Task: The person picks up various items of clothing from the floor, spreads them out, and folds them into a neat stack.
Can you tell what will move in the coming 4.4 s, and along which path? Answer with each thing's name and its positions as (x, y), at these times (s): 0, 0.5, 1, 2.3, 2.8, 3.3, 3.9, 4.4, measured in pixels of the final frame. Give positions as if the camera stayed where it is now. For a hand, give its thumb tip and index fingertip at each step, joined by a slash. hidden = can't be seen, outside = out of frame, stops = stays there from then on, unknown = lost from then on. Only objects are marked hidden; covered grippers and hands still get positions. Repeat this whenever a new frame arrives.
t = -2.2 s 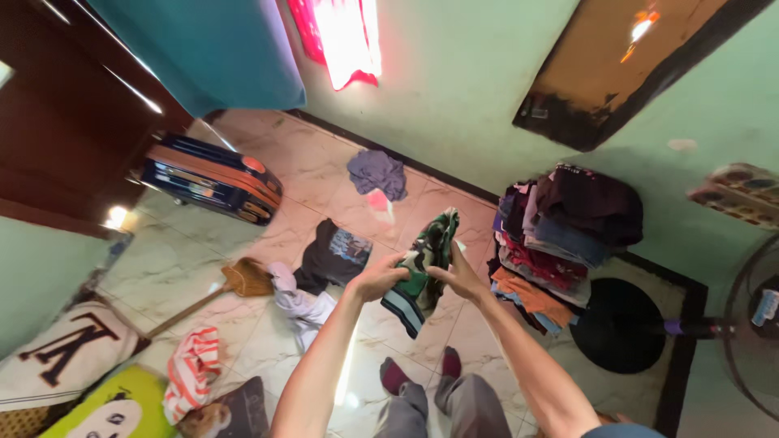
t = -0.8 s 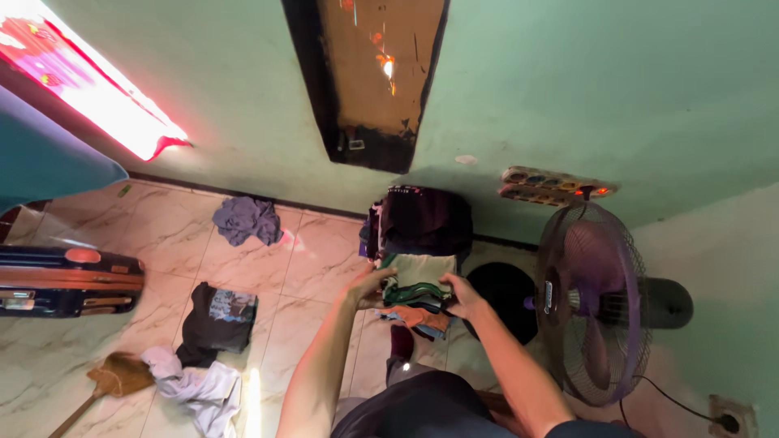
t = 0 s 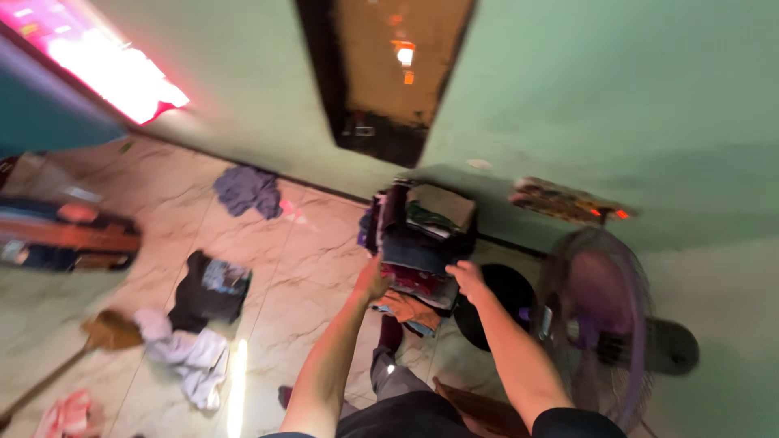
black T-shirt with blue print: (211, 291) (211, 291) (211, 291) (211, 291) (211, 291) (235, 302) (216, 325) (215, 302)
left hand: (393, 275)/(387, 250) (304, 336)/(277, 328) outside (222, 389)/(211, 383) (253, 329)/(253, 317) (200, 294)/(200, 288) (158, 310)/(165, 304) (181, 318)/(179, 312)
right hand: (442, 264)/(452, 262) (351, 273)/(350, 273) (287, 372)/(290, 374) (243, 343)/(249, 336) (274, 316)/(275, 309) (243, 302)/(235, 280) (207, 314)/(209, 311) (208, 268)/(215, 266)

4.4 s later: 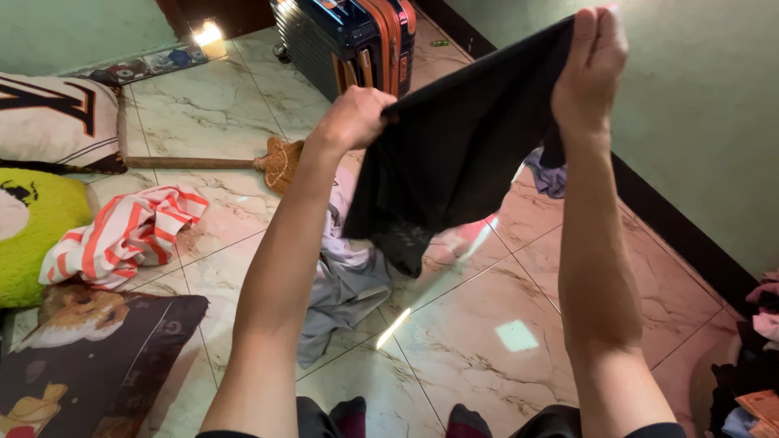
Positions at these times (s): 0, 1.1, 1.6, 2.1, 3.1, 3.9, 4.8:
black T-shirt with blue print: (456, 146) (386, 216) (371, 323) (365, 323) (383, 109) outside hidden
left hand: (398, 116)/(402, 107) (310, 180)/(311, 177) (292, 278)/(299, 284) (271, 287)/(280, 301) outside unknown
right hand: (588, 10)/(576, 40) (440, 242)/(428, 230) (390, 293)/(377, 290) (411, 267)/(412, 282) outside unknown

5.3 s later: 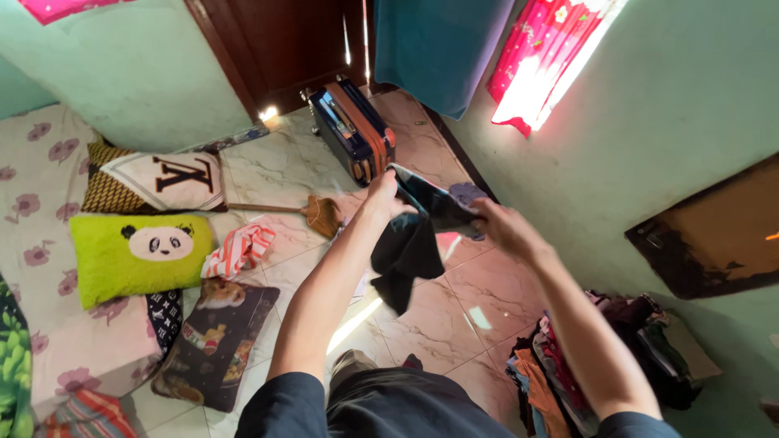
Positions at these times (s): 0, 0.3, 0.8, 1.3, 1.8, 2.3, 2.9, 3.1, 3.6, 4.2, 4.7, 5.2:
black T-shirt with blue print: (416, 231) (430, 222) (460, 235) (527, 224) (546, 225) (596, 202) (672, 268) (673, 282) (621, 298) (642, 308) stops
left hand: (394, 168)/(406, 171) (402, 161)/(407, 162) (413, 182)/(417, 184) (508, 169)/(524, 141) (542, 148)/(567, 139) (676, 171)/(698, 165) outside outside/(768, 236) (634, 248)/(630, 254) (634, 293)/(668, 285) (635, 306)/(667, 306) (633, 341)/(663, 346)
right hand: (479, 225)/(476, 212) (455, 242)/(461, 225) (507, 233)/(509, 230) (672, 234)/(677, 218) (591, 239)/(586, 237) (620, 283)/(626, 289) (675, 322)/(652, 289) (704, 347)/(683, 328) (686, 333)/(684, 331) (664, 299)/(695, 304) (661, 313)/(692, 315) (614, 357)/(637, 373)

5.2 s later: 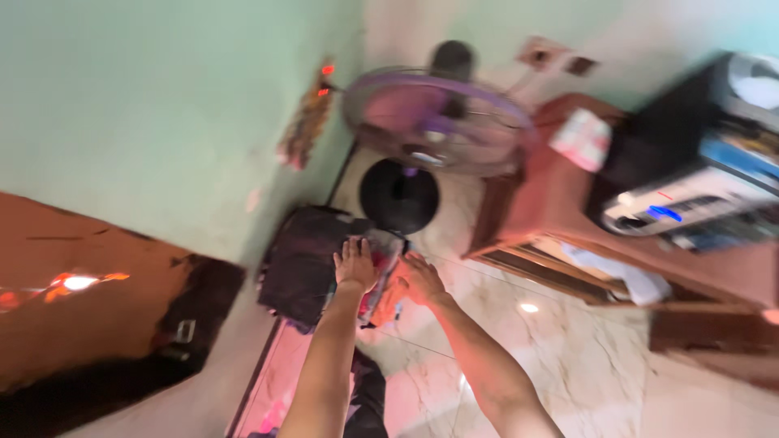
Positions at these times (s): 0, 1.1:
left hand: (372, 266)/(362, 238) outside
right hand: (399, 281)/(401, 255) outside

